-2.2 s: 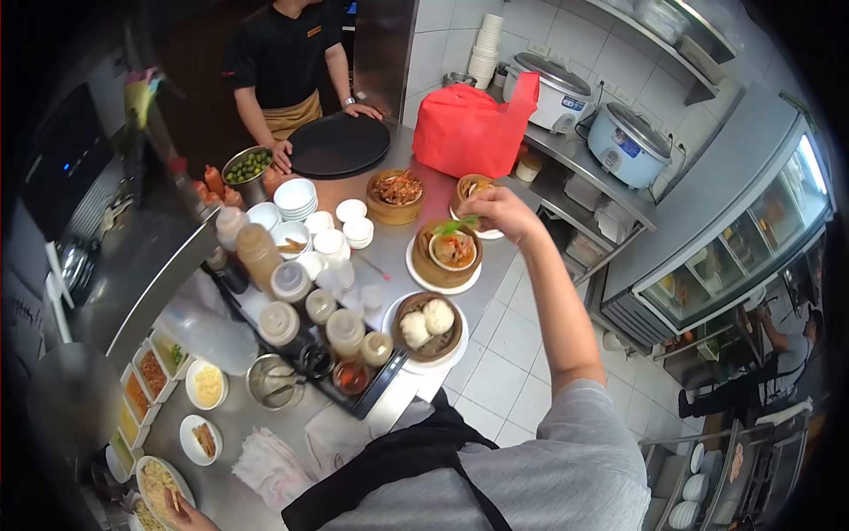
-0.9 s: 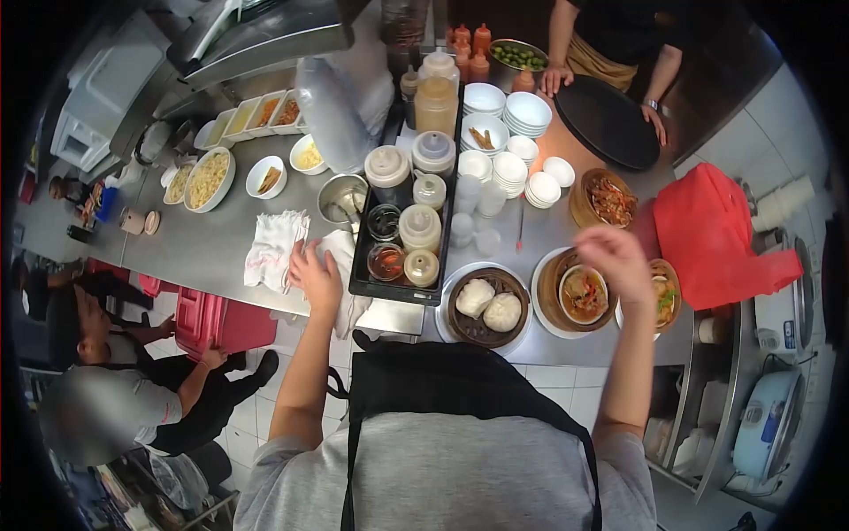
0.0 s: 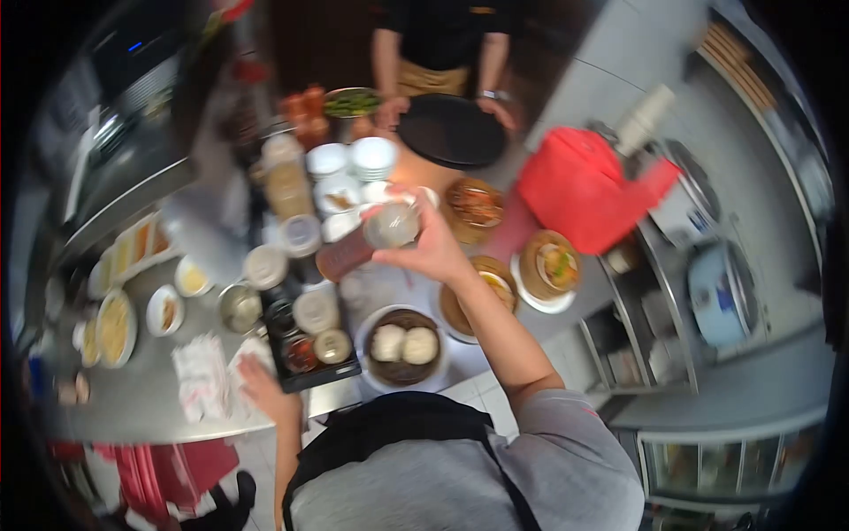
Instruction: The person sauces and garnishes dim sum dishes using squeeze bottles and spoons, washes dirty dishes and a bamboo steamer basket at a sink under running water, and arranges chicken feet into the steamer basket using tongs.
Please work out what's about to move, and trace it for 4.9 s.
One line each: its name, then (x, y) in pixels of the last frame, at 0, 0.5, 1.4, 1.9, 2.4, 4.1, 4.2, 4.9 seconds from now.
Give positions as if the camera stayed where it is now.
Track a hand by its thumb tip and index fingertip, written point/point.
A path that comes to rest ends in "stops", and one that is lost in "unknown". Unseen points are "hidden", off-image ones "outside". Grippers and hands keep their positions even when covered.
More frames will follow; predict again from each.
small squeeze bottle of brown sauce: (369, 239) (600, 285) (601, 291) (593, 266) (432, 242) (306, 279) stops
left hand: (289, 371)/(250, 355) (289, 369)/(252, 352) (287, 371)/(251, 352) (289, 371)/(252, 353) (279, 370)/(249, 355) (374, 394)/(374, 388) (407, 370)/(413, 365) (548, 263)/(531, 238)
right hand: (377, 259)/(390, 192) (585, 281)/(590, 263) (599, 306)/(599, 287) (586, 280)/(592, 263) (425, 266)/(438, 211) (565, 279)/(565, 271) (565, 281)/(565, 272) (578, 289)/(576, 280)

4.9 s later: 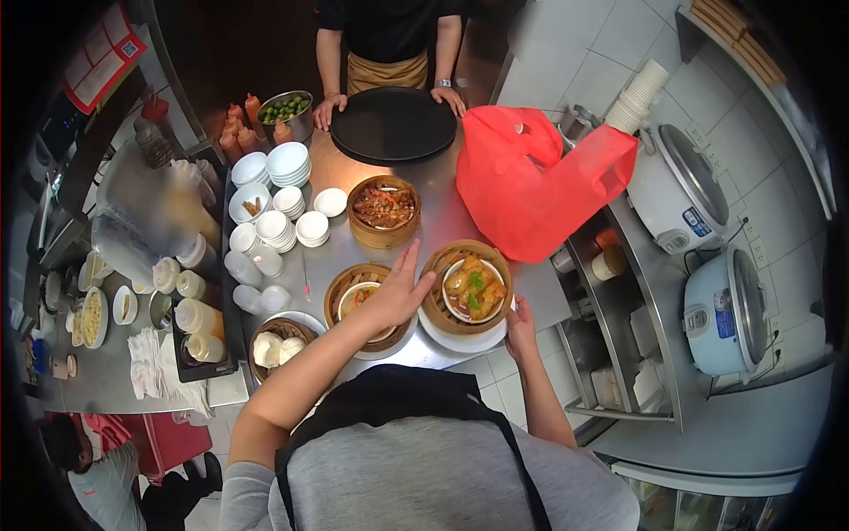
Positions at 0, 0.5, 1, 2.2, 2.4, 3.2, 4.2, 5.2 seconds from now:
bamboo steamer of yellow rolls on a white plate: (467, 288) (445, 265) (421, 200) (384, 127) (392, 123) (430, 126) stops
green herb sprig: (474, 288) (449, 259) (437, 189) (383, 112) (395, 108) (432, 114) stops
left hand: (427, 275)/(413, 245) (399, 236)/(392, 231) (363, 176)/(366, 175) (340, 114)/(334, 121) (341, 117)/(331, 132) (302, 250)/(308, 252) (336, 270)/(332, 269) (366, 226)/(345, 211)
right hand: (505, 306)/(505, 294) (493, 273)/(488, 260) (460, 205)/(452, 190) (411, 131)/(410, 127) (419, 129)/(420, 126) (417, 172)/(418, 165) (417, 214)/(423, 207) (379, 185)/(377, 178)

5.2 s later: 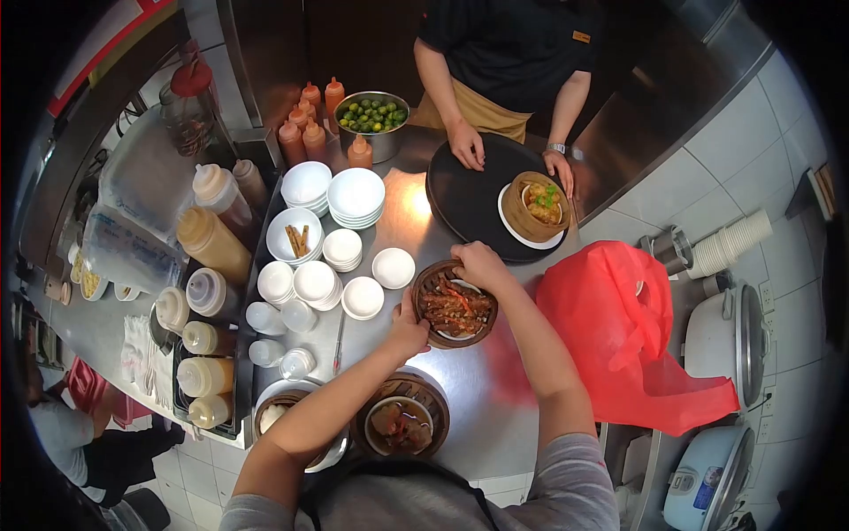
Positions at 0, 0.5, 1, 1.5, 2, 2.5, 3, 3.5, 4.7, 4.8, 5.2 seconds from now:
bamboo steamer of chicken feet: (454, 304) (453, 304) (455, 305) (436, 391) (407, 438) (402, 438) (393, 440) stops
left hand: (427, 323)/(408, 288) (429, 322)/(407, 288) (431, 315)/(417, 280) (392, 403)/(397, 345) (367, 454)/(366, 400) (366, 448)/(355, 394) (295, 490)/(323, 468) (144, 420)/(144, 399) (192, 408)/(178, 385) (188, 405)/(173, 381) (192, 393)/(177, 368)
right hand: (458, 272)/(458, 261) (512, 275)/(506, 248) (530, 358)/(519, 350) (530, 401)/(498, 356) (475, 443)/(458, 404) (512, 437)/(497, 395) (318, 481)/(329, 445) (137, 402)/(126, 378) (190, 405)/(192, 393) (189, 405)/(190, 392) (164, 385)/(169, 383)

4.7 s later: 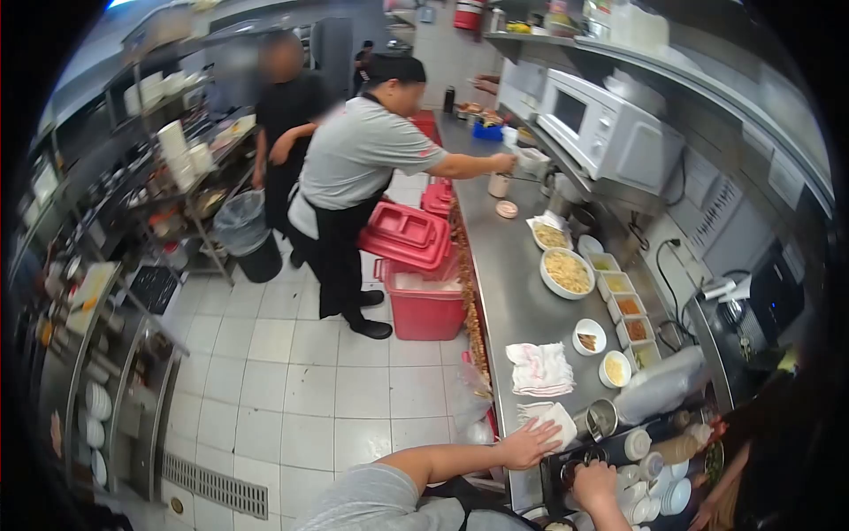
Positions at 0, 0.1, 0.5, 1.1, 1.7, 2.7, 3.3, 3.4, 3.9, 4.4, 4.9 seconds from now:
small metal spoon: hidden hidden hidden hidden hidden hidden (592, 461) (593, 463) (594, 462) (639, 494) outside
right hand: (579, 480)/(583, 475) (580, 479)/(583, 473) (600, 461)/(599, 462) (596, 478)/(594, 478) (590, 474)/(591, 474) (599, 454)/(596, 457) (585, 474)/(591, 470) (585, 476)/(591, 471) (584, 472)/(591, 466) (608, 523)/(623, 512) outside

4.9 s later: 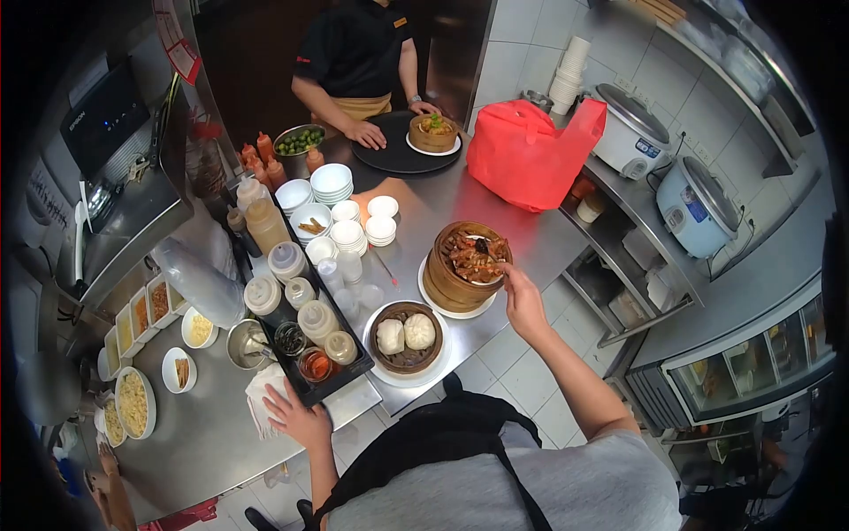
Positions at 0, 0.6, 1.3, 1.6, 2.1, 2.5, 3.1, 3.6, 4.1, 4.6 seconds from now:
bamboo steamer of chicken feet: (472, 258) (472, 258) (472, 258) (472, 258) (472, 258) (472, 258) (466, 230) (423, 139) (405, 135) (399, 135)
bamboo steamer of pork ribs on a white plate: (454, 287) (454, 287) (454, 287) (454, 287) hidden hidden hidden (430, 171) (410, 165) (397, 161)
small metal spoon: (488, 252) (448, 240) (246, 384) hidden hidden hidden hidden hidden hidden hidden
left hand: (312, 410)/(283, 379) (312, 407)/(282, 380) (302, 400)/(280, 388) (286, 389)/(275, 369) (447, 197)/(443, 205) (421, 219)/(415, 243) (425, 221)/(444, 229) (386, 132)/(402, 148) (376, 128)/(387, 135) (370, 124)/(370, 129)
right hand: (512, 284)/(503, 267) (480, 269)/(465, 254) (281, 388)/(270, 359) (519, 219)/(497, 226) (539, 249)/(527, 260) (512, 251)/(493, 266) (493, 219)/(473, 233) (454, 130)/(434, 147) (436, 128)/(420, 144) (428, 128)/(415, 142)

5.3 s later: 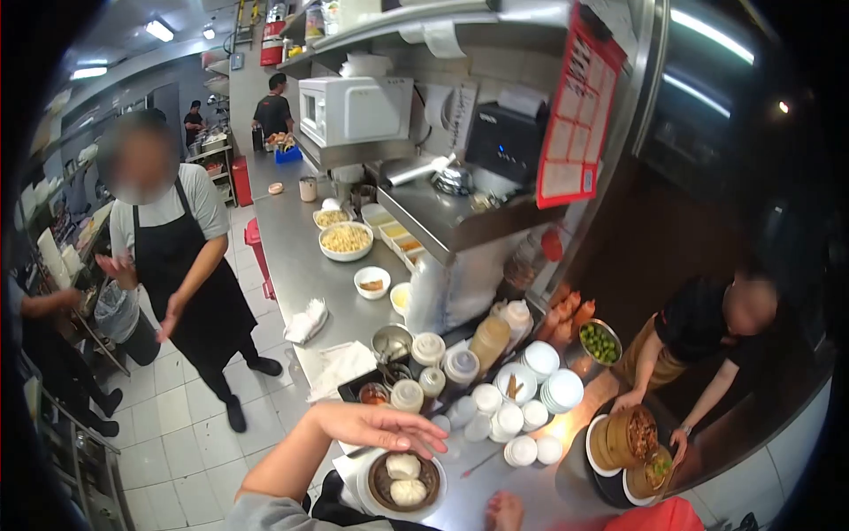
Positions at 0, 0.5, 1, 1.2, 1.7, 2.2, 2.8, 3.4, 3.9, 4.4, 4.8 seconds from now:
bamboo steamer of white buns on a white plate: (403, 482) (403, 482) (403, 482) (434, 507) (494, 498) (355, 322) (314, 249) (313, 253) (286, 249) (302, 276) (401, 499)
wooden clothespin: hidden hidden hidden hidden hidden hidden hidden (261, 229) (276, 205) (327, 235) (487, 466)

